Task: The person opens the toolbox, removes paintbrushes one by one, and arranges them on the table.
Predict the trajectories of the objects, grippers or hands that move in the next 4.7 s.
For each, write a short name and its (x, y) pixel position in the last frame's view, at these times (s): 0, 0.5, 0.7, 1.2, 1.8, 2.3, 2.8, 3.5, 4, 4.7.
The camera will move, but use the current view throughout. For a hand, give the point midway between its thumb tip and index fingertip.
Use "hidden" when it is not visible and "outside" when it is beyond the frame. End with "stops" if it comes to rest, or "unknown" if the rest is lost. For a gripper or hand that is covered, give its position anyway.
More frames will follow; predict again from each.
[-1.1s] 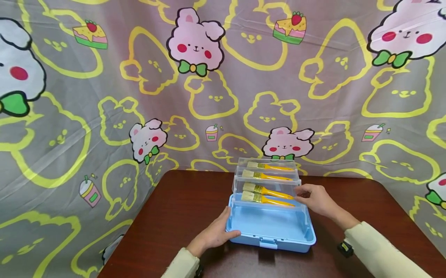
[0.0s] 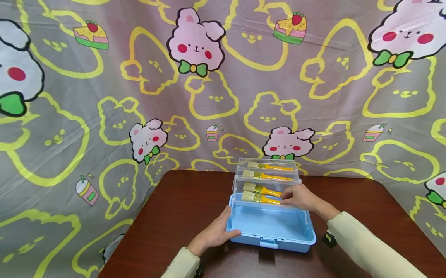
yellow-handled paintbrush: (268, 201) (268, 201) (268, 200) (268, 200) (268, 200) (267, 200) (268, 193) (274, 189) (287, 188) (312, 182)
right hand: (280, 203) (279, 203) (279, 203) (279, 203) (279, 204) (278, 203) (279, 200) (289, 199) (302, 199) (325, 198)

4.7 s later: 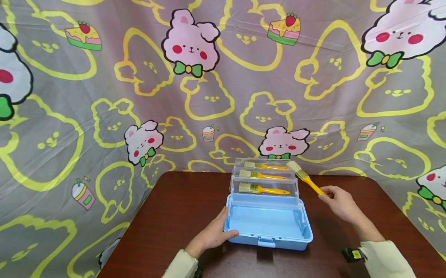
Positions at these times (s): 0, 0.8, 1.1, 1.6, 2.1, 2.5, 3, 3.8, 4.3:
yellow-handled paintbrush: (307, 180) (319, 195) (321, 197) (321, 201) (322, 201) (322, 201) (322, 203) (321, 199) (321, 199)
right hand: (320, 195) (330, 208) (330, 211) (329, 214) (328, 216) (329, 216) (328, 217) (325, 203) (309, 194)

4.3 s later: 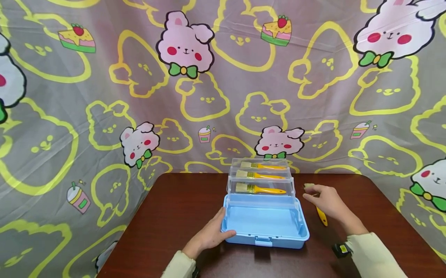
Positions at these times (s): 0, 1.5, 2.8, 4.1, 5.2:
right hand: (305, 194) (277, 188) (273, 194) (271, 199) (271, 199)

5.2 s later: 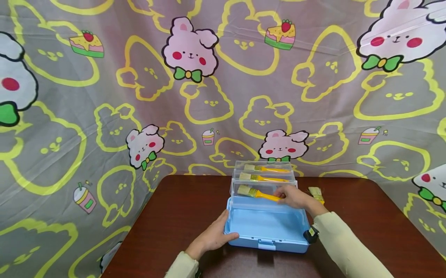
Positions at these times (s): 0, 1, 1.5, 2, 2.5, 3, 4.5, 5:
yellow-handled paintbrush: (262, 195) (263, 193) (275, 187) (292, 189) (311, 188) (325, 191) (342, 203) (342, 204)
right hand: (275, 201) (277, 199) (290, 197) (307, 199) (327, 200) (341, 204) (357, 219) (354, 219)

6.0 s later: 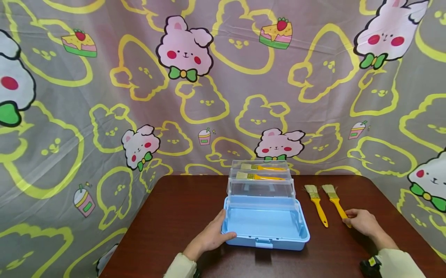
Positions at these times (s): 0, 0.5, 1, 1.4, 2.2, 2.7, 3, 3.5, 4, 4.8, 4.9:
yellow-handled paintbrush: (337, 203) (329, 193) stops
right hand: (345, 218) (344, 210) (328, 190) (310, 180) (286, 173) (279, 175) (275, 177) (274, 177) stops

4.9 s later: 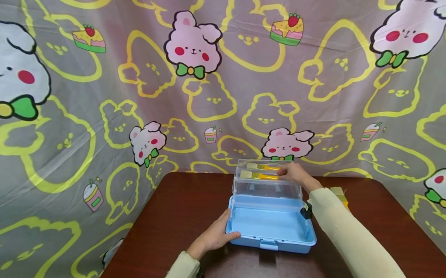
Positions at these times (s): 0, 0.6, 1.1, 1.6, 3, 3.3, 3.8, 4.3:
yellow-handled paintbrush: (265, 176) (264, 175) (264, 176) (264, 175) (265, 175) (266, 173) (270, 169) (281, 168)
right hand: (277, 178) (277, 178) (277, 178) (277, 179) (278, 178) (279, 177) (285, 174) (296, 176)

